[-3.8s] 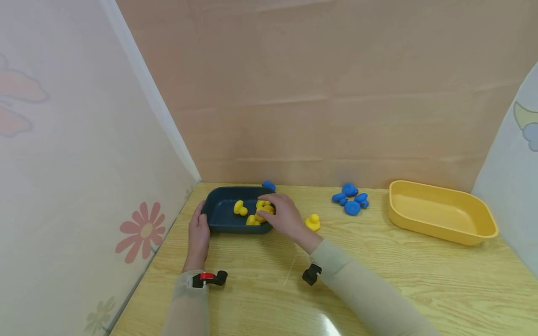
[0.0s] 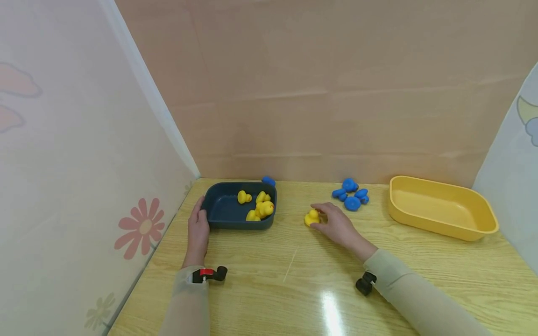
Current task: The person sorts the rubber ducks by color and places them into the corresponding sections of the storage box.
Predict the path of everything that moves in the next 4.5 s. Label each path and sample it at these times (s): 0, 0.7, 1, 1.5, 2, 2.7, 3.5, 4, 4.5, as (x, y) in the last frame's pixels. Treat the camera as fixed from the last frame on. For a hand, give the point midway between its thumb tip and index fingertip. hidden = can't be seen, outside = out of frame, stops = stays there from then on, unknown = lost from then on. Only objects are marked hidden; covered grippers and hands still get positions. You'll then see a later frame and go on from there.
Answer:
dark blue plastic tray: (239, 206) (239, 205) (239, 205) (239, 206) (239, 206) (239, 206) (239, 206) (233, 205) (223, 208)
yellow rubber duck: (312, 217) (311, 218) (310, 218) (303, 214) (283, 206) (262, 205) (233, 216) stops
right hand: (317, 216) (314, 217) (312, 217) (305, 213) (284, 205) (262, 206) (256, 203) (284, 204) (314, 208)

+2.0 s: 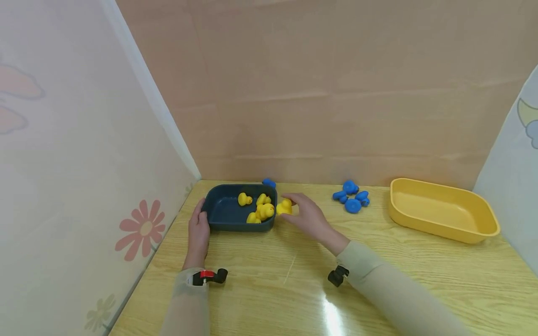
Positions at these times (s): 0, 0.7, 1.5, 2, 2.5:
dark blue plastic tray: (239, 207) (240, 208) (239, 207) (233, 207) (223, 210)
yellow rubber duck: (284, 207) (263, 206) (234, 216) stops
right hand: (285, 207) (263, 208) (257, 204) (285, 206) (315, 209)

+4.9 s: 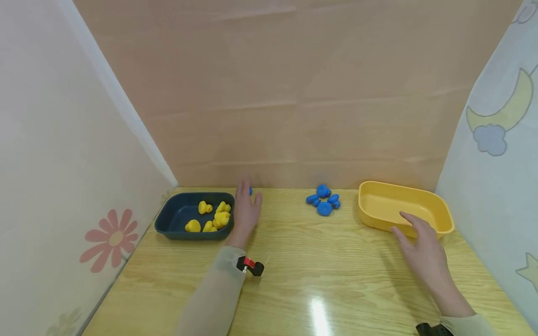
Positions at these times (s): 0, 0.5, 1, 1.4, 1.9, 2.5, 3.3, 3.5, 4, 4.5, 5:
yellow plastic tray: (405, 211) (405, 211) (405, 211) (403, 211) (404, 211) (402, 218) (396, 226) stops
blue rubber duck: (250, 190) (250, 190) (250, 189) (249, 190) (254, 193) (258, 195) (260, 197) (260, 197) (267, 197) (301, 199) (340, 208)
left hand: (257, 185) (257, 184) (256, 185) (253, 186) (258, 190) (262, 192) (265, 195) (265, 196) (271, 195) (306, 198) (346, 207)
right hand: (404, 223) (429, 224) (444, 223) (449, 223) (453, 220) (456, 227) (450, 231) (449, 230) (446, 230) stops

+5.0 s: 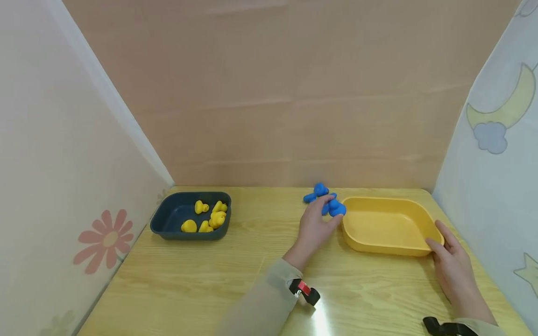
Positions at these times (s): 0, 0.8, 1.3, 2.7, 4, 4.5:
blue rubber duck: (337, 208) (357, 223) (355, 226) (352, 213) stops
left hand: (343, 207) (365, 222) (364, 223) (329, 206) (330, 216) (330, 217)

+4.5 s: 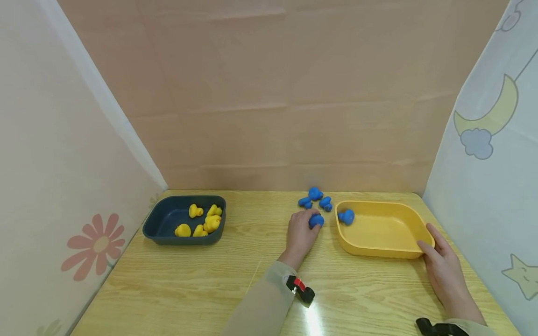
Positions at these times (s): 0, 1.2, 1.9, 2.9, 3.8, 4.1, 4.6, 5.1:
blue rubber duck: (316, 221) (328, 218) (354, 224) (349, 232) stops
left hand: (325, 220) (335, 216) (363, 223) (363, 228) (333, 209) (325, 205) (316, 201) (316, 202)

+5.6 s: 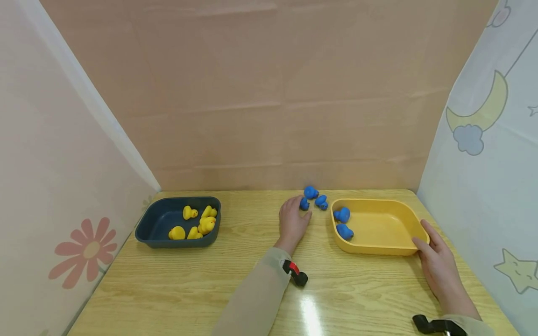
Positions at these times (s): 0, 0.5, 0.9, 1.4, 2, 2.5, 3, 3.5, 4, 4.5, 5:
blue rubber duck: (304, 203) (305, 206) (304, 210) (303, 210) (309, 210) (319, 211) (330, 215) (340, 219) (351, 224) (361, 216) (361, 216)
left hand: (312, 205) (312, 207) (313, 208) (313, 209) (319, 209) (328, 212) (341, 218) (351, 222) (356, 225) (344, 215) (331, 205)

